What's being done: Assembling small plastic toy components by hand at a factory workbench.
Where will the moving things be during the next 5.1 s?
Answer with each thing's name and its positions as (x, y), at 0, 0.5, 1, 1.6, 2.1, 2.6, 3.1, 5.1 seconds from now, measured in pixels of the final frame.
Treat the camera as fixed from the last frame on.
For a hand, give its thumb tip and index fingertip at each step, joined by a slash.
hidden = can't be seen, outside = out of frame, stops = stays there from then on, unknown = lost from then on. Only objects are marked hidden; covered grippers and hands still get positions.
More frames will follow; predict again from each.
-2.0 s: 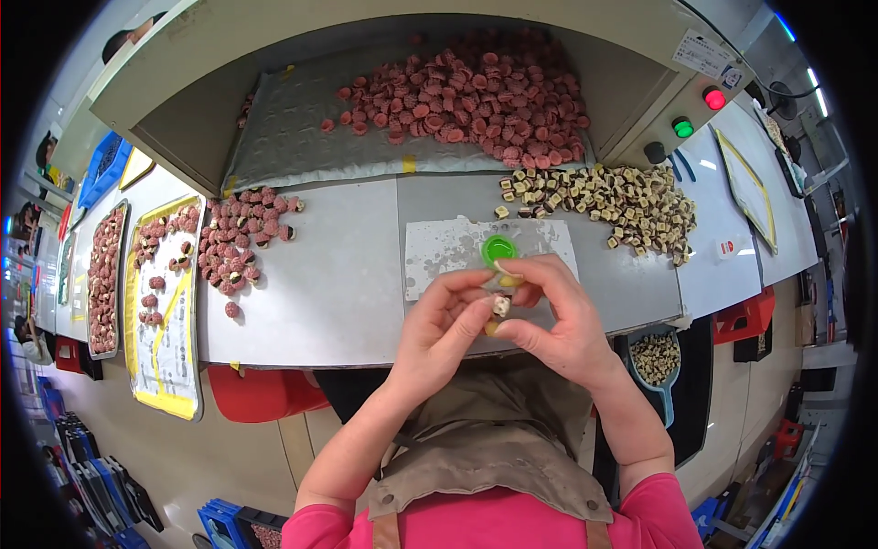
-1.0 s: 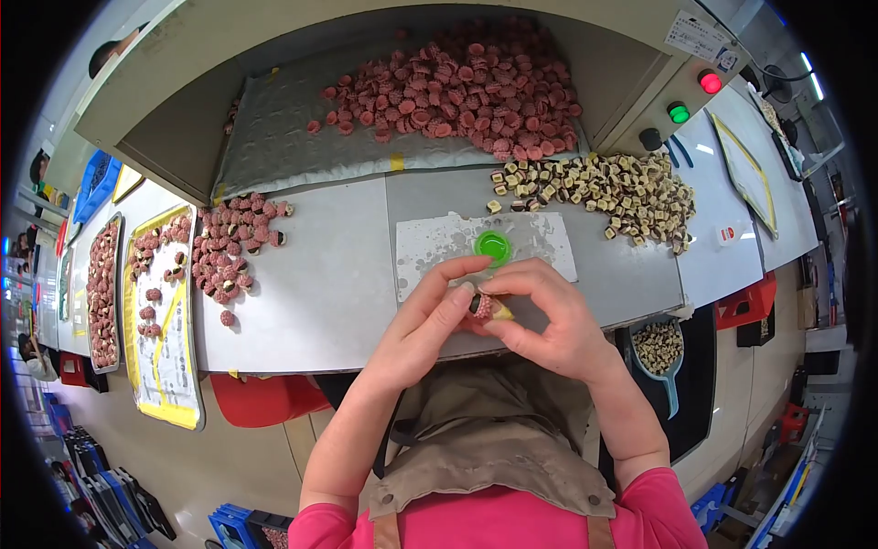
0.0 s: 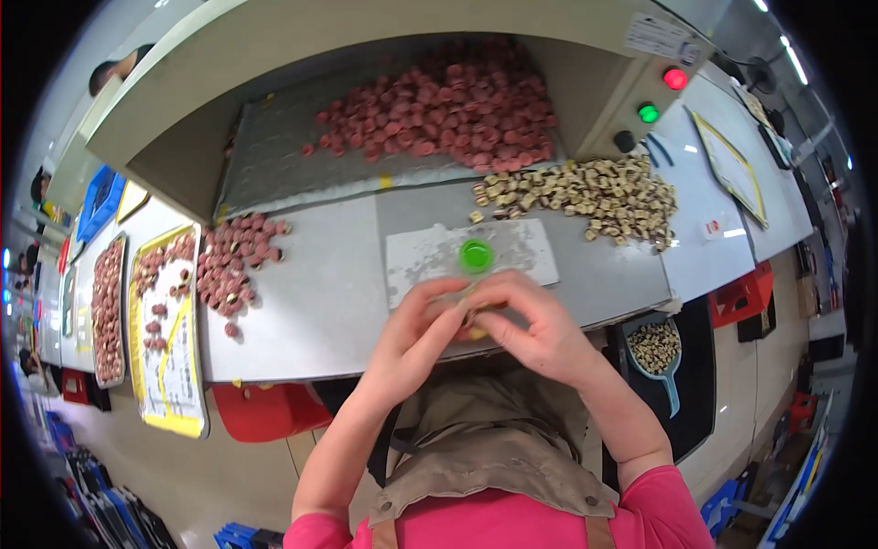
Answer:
cream and brown toy head: hidden (597, 232) (595, 259) (588, 257) (580, 260) (571, 264) (572, 266) (469, 259)
pink plastic cap: hidden hidden hidden (328, 172) (368, 225) (420, 294) (431, 290) (440, 293)
left hand: (444, 316)/(447, 286) (168, 325)/(164, 317) (420, 159)/(418, 138) (330, 183)/(333, 167) (376, 302)/(379, 279) (396, 293)/(419, 272) (411, 291)/(432, 270) (424, 295)/(439, 275)
right hand: (489, 319)/(479, 301) (599, 241)/(600, 226) (582, 265)/(593, 251) (596, 275)/(595, 250) (589, 268)/(586, 254) (585, 270)/(580, 257) (586, 269)/(580, 257) (484, 268)/(474, 250)

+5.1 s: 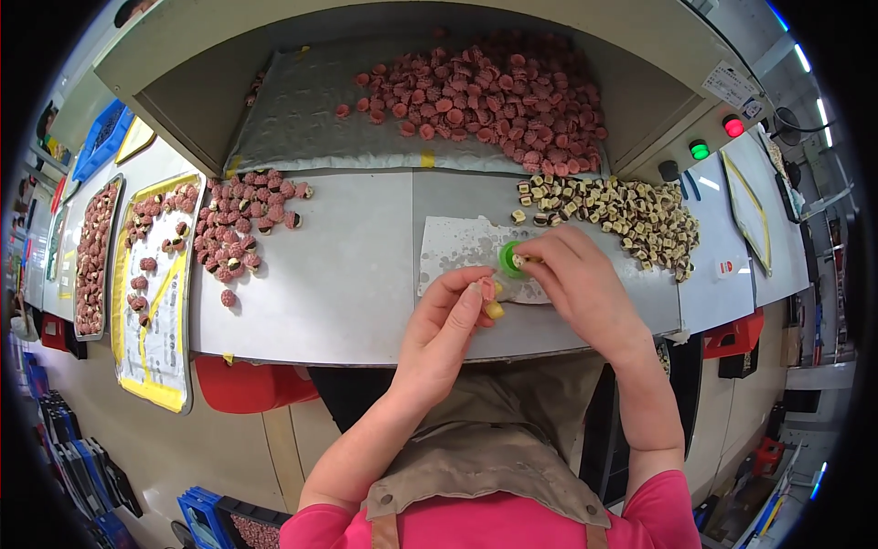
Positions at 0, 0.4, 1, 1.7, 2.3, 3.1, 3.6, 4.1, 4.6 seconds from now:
cream and brown toy head: (519, 259) (515, 264) (496, 292) (523, 319) (533, 324) (517, 316) hidden hidden hidden
pink plastic cap: (487, 291) (489, 286) (488, 296) (518, 310) (521, 314) (524, 318) hidden hidden hidden
left hand: (471, 291)/(486, 270) (475, 290)/(488, 268) (471, 287)/(489, 270) (503, 308)/(499, 260) (528, 316)/(527, 273) (510, 303)/(516, 272) (242, 296)/(233, 269) (301, 207)/(295, 182) (460, 135)/(461, 119)
right hand: (533, 271)/(526, 251) (534, 267)/(526, 253) (510, 303)/(506, 285) (513, 332)/(522, 297) (518, 340)/(532, 306) (531, 331)/(527, 304) (607, 282)/(610, 260) (643, 252)/(647, 244) (630, 295)/(635, 280)

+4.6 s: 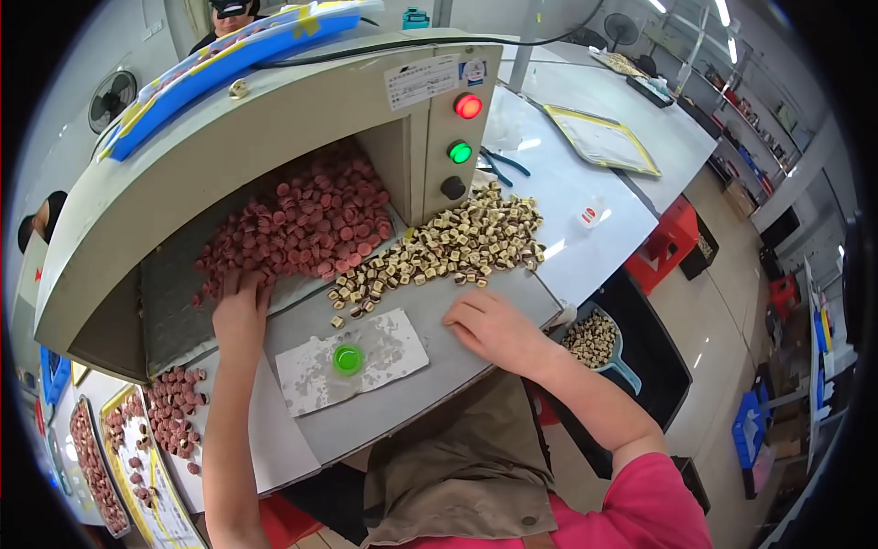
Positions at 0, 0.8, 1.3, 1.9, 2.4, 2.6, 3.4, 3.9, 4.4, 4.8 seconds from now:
cream and brown toy head: hidden (444, 321) (440, 326) (335, 364) (330, 375) (328, 379) (319, 396) (341, 412) (352, 417) (356, 414)
pink plastic cap: hidden hidden (331, 403) (321, 397) (320, 397) (317, 397) (321, 403) (337, 407) (348, 412) (363, 413)
left hand: (261, 290)/(256, 278) (278, 406)/(270, 395) (323, 412)/(322, 390) (309, 407)/(316, 384) (308, 404)/(315, 381) (305, 405)/(312, 381) (309, 405)/(318, 382) (328, 417)/(314, 374) (336, 418)/(332, 375) (341, 412)/(345, 373)
right hand: (458, 332)/(451, 319) (448, 329)/(444, 317) (448, 333)/(443, 323) (350, 365)/(336, 353) (345, 367)/(331, 360) (343, 372)/(330, 365) (330, 400)/(317, 387) (340, 424)/(333, 398) (350, 439)/(340, 412) (362, 434)/(345, 403)

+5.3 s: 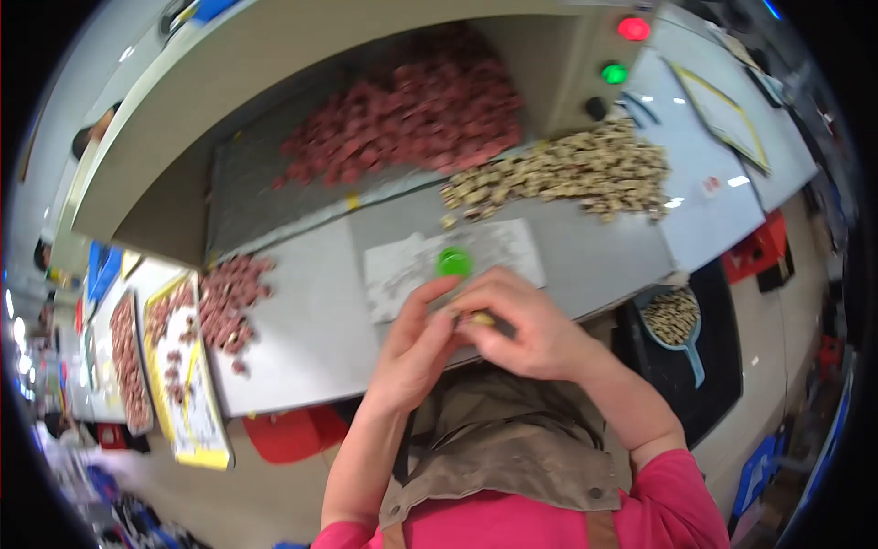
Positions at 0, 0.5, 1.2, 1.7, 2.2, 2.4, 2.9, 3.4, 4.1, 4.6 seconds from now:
cream and brown toy head: (464, 321) (467, 311) (519, 300) hidden hidden hidden hidden hidden hidden hidden
cream and brown toy head: hidden hidden hidden hidden hidden (542, 197) (560, 255) (566, 255) (553, 264) (439, 271)
pink plastic cap: hidden hidden hidden hidden hidden hidden hidden (299, 230) (393, 325) (389, 326)
left hand: (435, 316)/(442, 278) (446, 315)/(450, 283) (502, 311)/(496, 285) (504, 310)/(500, 291) (180, 382)/(176, 375) (180, 377)/(171, 367) (338, 189)/(329, 183) (303, 232)/(298, 227) (375, 330)/(389, 305) (376, 336)/(388, 308)
right hand: (473, 327)/(461, 307) (486, 327)/(484, 305) (546, 311)/(546, 299) (544, 309)/(542, 299) (555, 207)/(554, 190) (550, 207)/(548, 189) (574, 264)/(561, 245) (570, 269)/(572, 243) (566, 267)/(558, 253) (456, 273)/(447, 260)

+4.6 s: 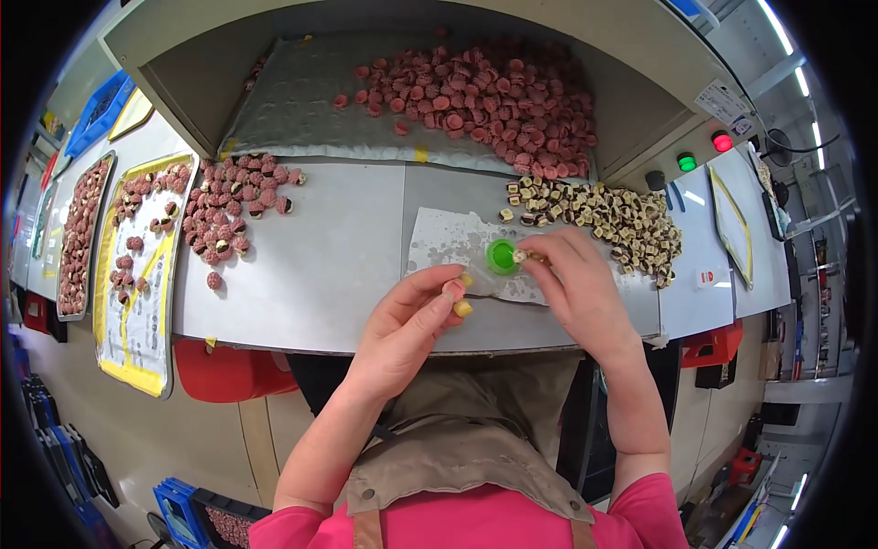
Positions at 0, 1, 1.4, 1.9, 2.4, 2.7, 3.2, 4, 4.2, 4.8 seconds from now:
cream and brown toy head: (520, 255) (512, 267) (477, 296) (492, 309) (512, 326) (515, 331) (509, 331) hidden hidden hidden
pink plastic cap: (453, 290) (471, 293) (472, 294) (487, 313) (507, 320) (510, 324) (517, 331) hidden hidden hidden
left hand: (441, 295)/(455, 271) (460, 298)/(470, 279) (457, 296)/(468, 277) (469, 313)/(474, 277) (497, 346)/(491, 273) (509, 329)/(502, 267) (505, 321)/(512, 287) (294, 282)/(294, 257) (143, 269)/(139, 256) (404, 140)/(397, 126)
right hand: (535, 264)/(534, 249) (518, 282)/(516, 265) (488, 306)/(487, 286) (490, 328)/(497, 301) (494, 345)/(502, 311) (497, 345)/(508, 313) (505, 352)/(508, 318) (588, 304)/(586, 280) (639, 273)/(645, 258) (616, 305)/(622, 291)

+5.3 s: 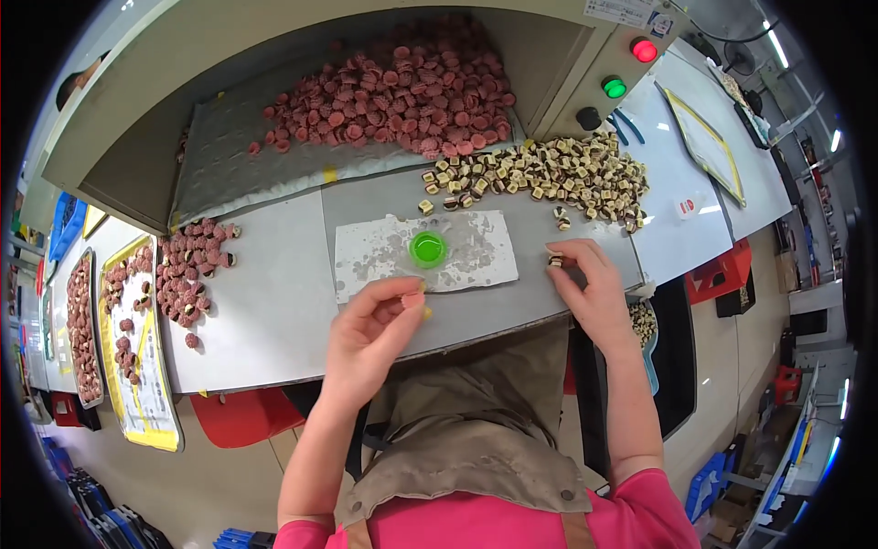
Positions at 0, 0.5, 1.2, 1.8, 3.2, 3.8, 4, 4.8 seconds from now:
cream and brown toy head: (556, 259) (547, 248) (538, 253) (429, 254) (379, 298) (382, 302) (399, 313) (425, 312)
pink plastic cap: (412, 299) (400, 294) (377, 291) (369, 291) (372, 301) (381, 308) (394, 309) (420, 304)
left hand: (416, 313)/(413, 288) (395, 307)/(403, 281) (355, 298)/(375, 272) (357, 300)/(370, 273) (355, 294)/(381, 280) (371, 309)/(377, 284) (378, 312)/(381, 277) (397, 337)/(393, 268)
right hand: (554, 272)/(554, 255) (540, 260)/(542, 240) (546, 263)/(540, 243) (448, 256)/(439, 239) (391, 300)/(378, 285) (393, 307)/(382, 292) (399, 324)/(396, 288) (410, 337)/(406, 299)

